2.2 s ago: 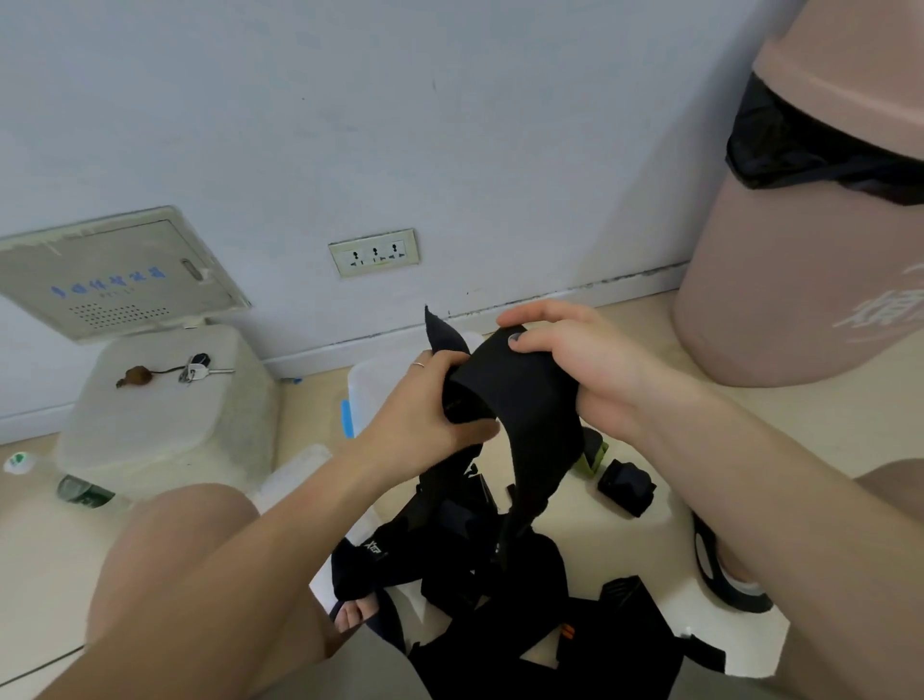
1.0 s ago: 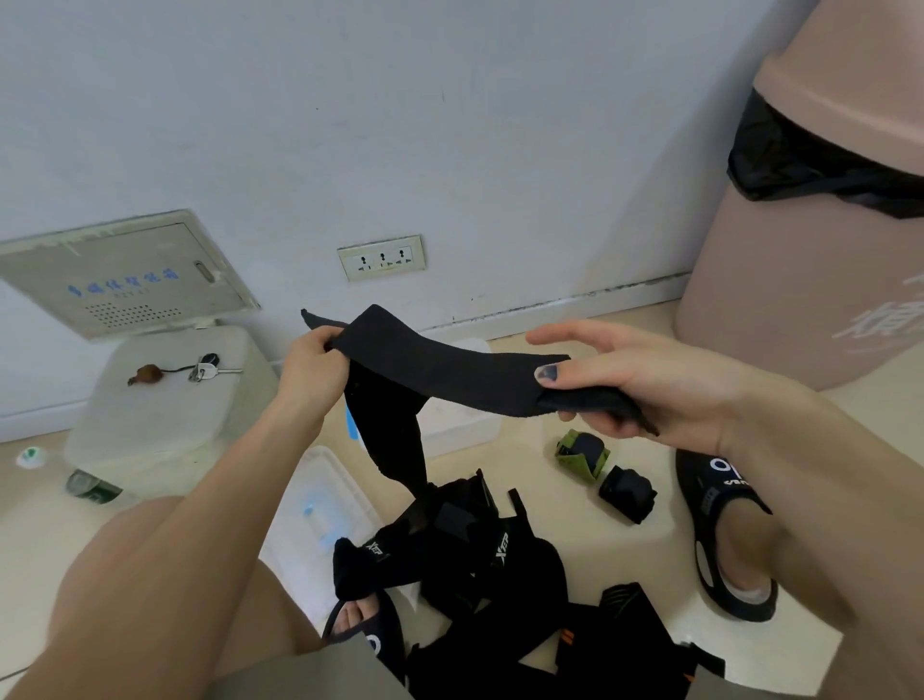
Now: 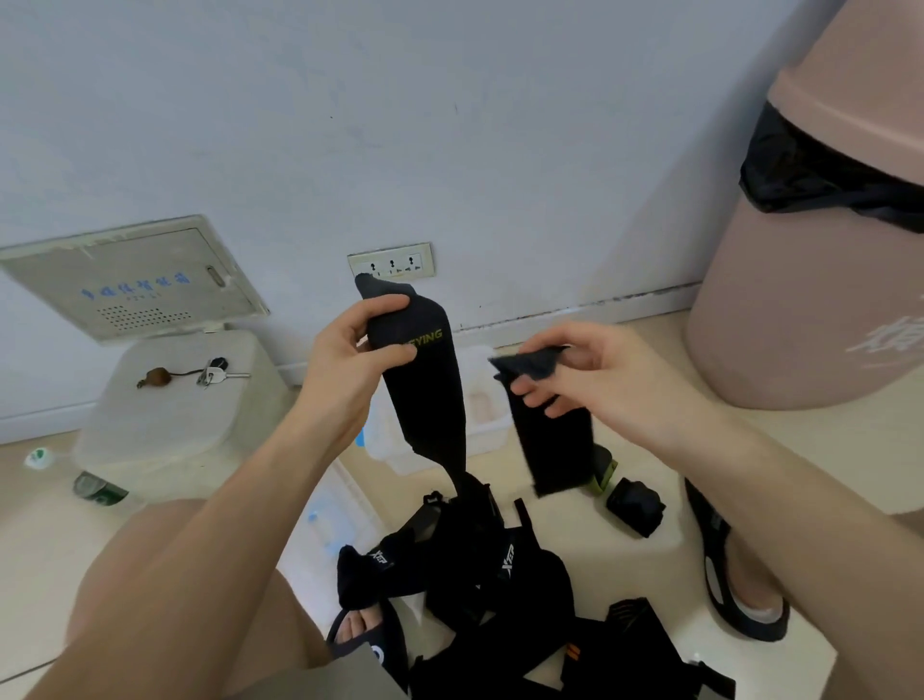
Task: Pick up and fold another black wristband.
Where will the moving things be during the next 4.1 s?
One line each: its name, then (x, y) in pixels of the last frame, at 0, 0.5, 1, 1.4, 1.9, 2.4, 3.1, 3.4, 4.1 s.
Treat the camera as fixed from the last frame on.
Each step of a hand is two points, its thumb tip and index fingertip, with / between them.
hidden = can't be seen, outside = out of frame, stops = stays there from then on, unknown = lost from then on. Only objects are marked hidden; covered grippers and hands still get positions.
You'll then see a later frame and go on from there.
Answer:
black wristband with yellow logo: (424, 378) (439, 330) (450, 362) (460, 376) (460, 386) (466, 394) (470, 395) (473, 396) (498, 403)
black wristband with yellow logo: (553, 426) (498, 403) (504, 406) (517, 395) (499, 395) (499, 400) (501, 416) (500, 410) (527, 410)
left hand: (409, 356)/(406, 306) (424, 317)/(433, 282) (450, 331)/(461, 294) (451, 331)/(469, 324) (454, 318)/(483, 316) (471, 326)/(486, 314) (463, 331)/(476, 314) (467, 330)/(480, 313) (493, 352)/(485, 300)
right hand: (529, 370)/(516, 358) (492, 352)/(486, 368) (497, 345)/(477, 353) (516, 334)/(502, 354) (493, 348)/(495, 387) (489, 347)/(478, 378) (480, 356)/(519, 394) (487, 349)/(512, 341) (522, 318)/(511, 338)

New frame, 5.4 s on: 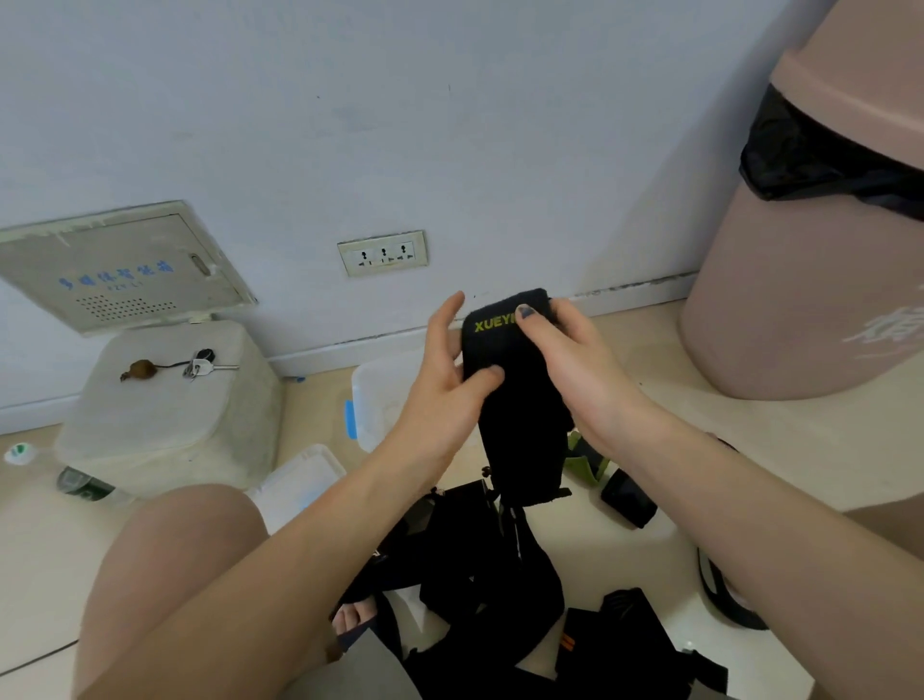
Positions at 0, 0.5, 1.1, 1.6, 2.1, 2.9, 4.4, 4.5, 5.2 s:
black wristband with yellow logo: (508, 404) (506, 413) (475, 402) (469, 394) (461, 408) (457, 403) (467, 452) (469, 453) (498, 418)
black wristband with yellow logo: (524, 401) (521, 413) (497, 402) (483, 401) (477, 415) (474, 398) (488, 451) (496, 448) (516, 410)
left hand: (488, 376)/(466, 295) (487, 379)/(480, 299) (462, 355)/(454, 299) (440, 342)/(433, 295) (414, 332)/(406, 287) (447, 327)/(440, 291) (455, 363)/(430, 318) (458, 363)/(445, 346) (468, 371)/(491, 363)
right hand: (519, 308)/(507, 316) (508, 328)/(496, 344) (493, 443)/(481, 400) (482, 504)/(482, 441) (509, 575)/(489, 514) (481, 421)/(484, 398) (499, 419)/(471, 412) (506, 407)/(477, 402) (516, 376)/(493, 363)

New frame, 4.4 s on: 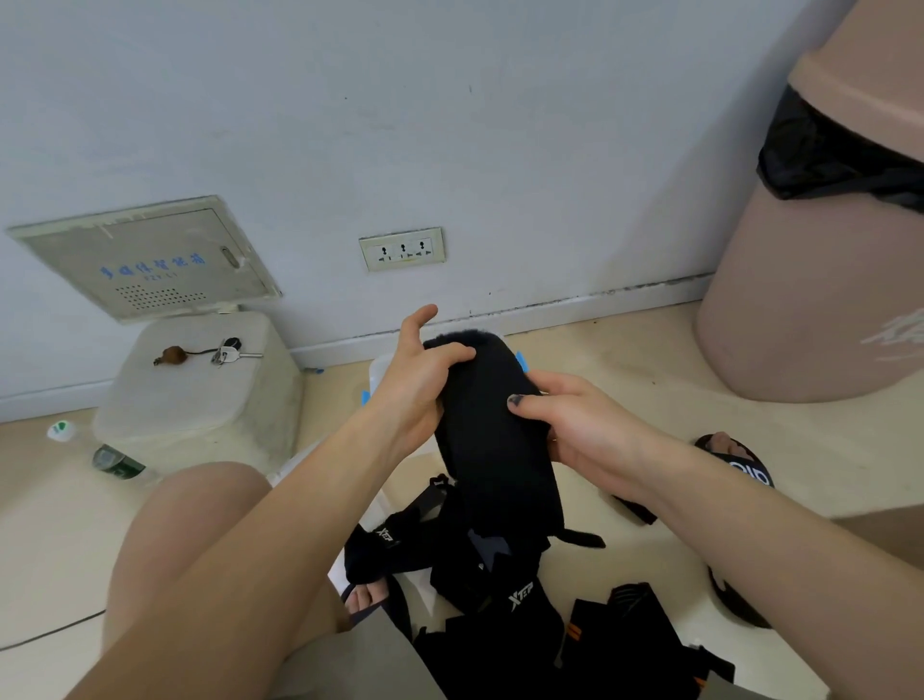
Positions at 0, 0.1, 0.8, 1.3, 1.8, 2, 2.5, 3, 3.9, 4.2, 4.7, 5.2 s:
black wristband with yellow logo: (479, 433) (481, 435) (509, 400) (491, 383) (486, 376) (478, 375) (483, 383) (484, 384) (500, 391) (492, 391) (507, 394) (505, 400)
black wristband with yellow logo: (500, 433) (507, 431) (527, 393) (507, 376) (498, 367) (487, 366) (492, 371) (491, 370) (505, 377) (498, 381) (511, 385) (510, 390)
left hand: (469, 349)/(446, 306) (472, 349)/(460, 334) (482, 355)/(504, 348) (463, 329)/(482, 309) (461, 323)/(477, 295) (460, 322)/(473, 294) (475, 328)/(485, 304) (480, 331)/(483, 305) (456, 300)/(495, 319) (477, 338)/(476, 316) (485, 353)/(488, 322) (483, 343)/(492, 325)
right hand: (510, 402)/(484, 395) (518, 391)/(489, 385) (528, 359)/(506, 347) (520, 357)/(505, 342) (517, 368)/(506, 355) (512, 376)/(499, 376) (535, 328)/(524, 333) (540, 333)/(531, 336) (521, 336)/(539, 341) (516, 348)/(529, 342) (520, 331)/(517, 322) (526, 337)/(518, 324)

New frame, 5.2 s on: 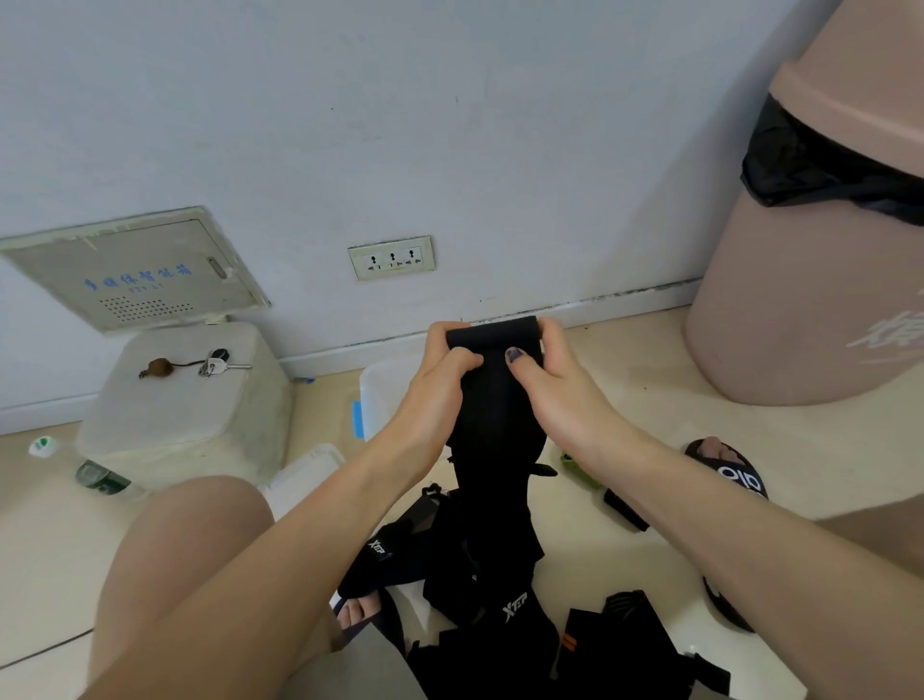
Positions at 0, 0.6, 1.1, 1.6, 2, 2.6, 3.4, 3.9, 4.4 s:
left hand: (470, 354)/(480, 335) (470, 336)/(482, 323) (473, 341)/(483, 327) (482, 348)/(493, 340) (480, 345)/(491, 333) (480, 353)/(494, 349) (482, 353)/(496, 340) (487, 351)/(500, 332) (482, 350)/(494, 337)
right hand: (514, 348)/(506, 335) (510, 349)/(503, 339) (503, 340)/(493, 332) (509, 337)/(492, 337) (509, 340)/(499, 336) (506, 342)/(494, 339) (505, 331)/(493, 345) (503, 341)/(503, 337) (501, 347)/(494, 341)

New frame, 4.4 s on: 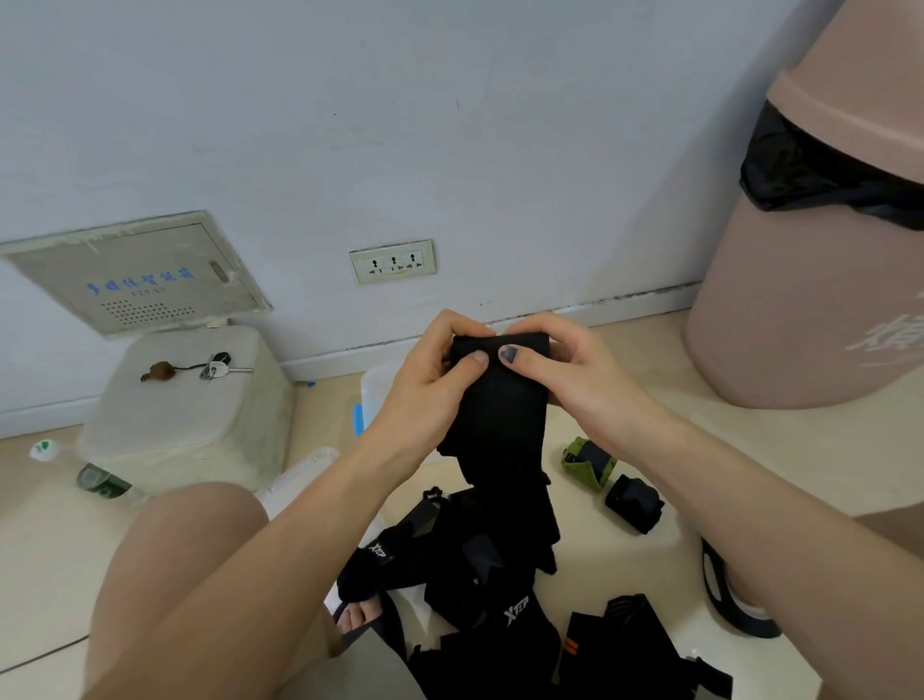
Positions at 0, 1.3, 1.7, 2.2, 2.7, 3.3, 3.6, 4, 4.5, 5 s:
black wristband with yellow logo: (497, 411) (507, 402) (495, 399) (505, 404) (494, 403) (504, 405) (495, 402) (510, 392) (519, 385) (523, 392)
black wristband with yellow logo: (502, 401) (511, 393) (502, 390) (510, 395) (500, 395) (509, 396) (501, 394) (514, 385) (522, 376) (526, 382)
left hand: (484, 353)/(496, 341) (484, 355)/(491, 326) (484, 351)/(489, 326) (475, 344)/(492, 346) (478, 357)/(489, 340) (484, 354)/(490, 336) (478, 357)/(488, 348) (480, 341)/(480, 338) (470, 359)/(465, 366) (491, 368)/(488, 371)
right hand: (504, 350)/(497, 344) (503, 343)/(504, 338) (502, 332)/(495, 338) (503, 356)/(505, 335) (515, 326)/(503, 338) (503, 342)/(503, 349) (500, 342)/(498, 342) (513, 325)/(506, 338) (534, 312)/(517, 331) (550, 319)/(518, 353)

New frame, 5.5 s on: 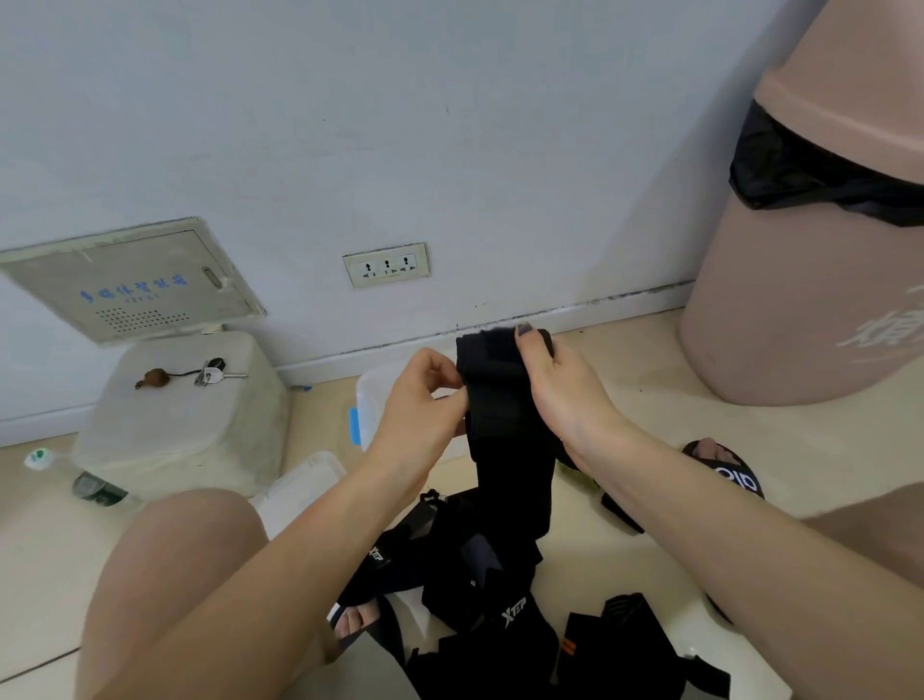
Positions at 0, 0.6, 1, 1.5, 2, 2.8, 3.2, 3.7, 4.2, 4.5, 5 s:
black wristband with yellow logo: (502, 397) (502, 401) (493, 416) (487, 396) (488, 401) (487, 400) (489, 405) (472, 399) (469, 389) (472, 392) (480, 396)
black wristband with yellow logo: (505, 387) (505, 393) (498, 406) (490, 386) (493, 392) (492, 391) (493, 396) (478, 390) (475, 382) (478, 383) (487, 389)
left hand: (474, 393)/(466, 383) (485, 364)/(492, 347) (487, 380)/(483, 361) (473, 373)/(473, 340) (468, 387)/(473, 349) (466, 391)/(461, 345) (475, 382)/(468, 338) (459, 356)/(450, 332) (449, 340)/(439, 330) (464, 351)/(453, 334) (477, 373)/(465, 331)
right hand: (520, 320)/(500, 363) (507, 329)/(503, 349) (510, 344)/(500, 361) (492, 385)/(486, 343) (488, 353)/(481, 341) (488, 338)/(477, 341) (490, 357)/(487, 338) (492, 362)/(502, 359) (507, 380)/(506, 399) (494, 399)/(495, 413) (498, 363)/(503, 349)

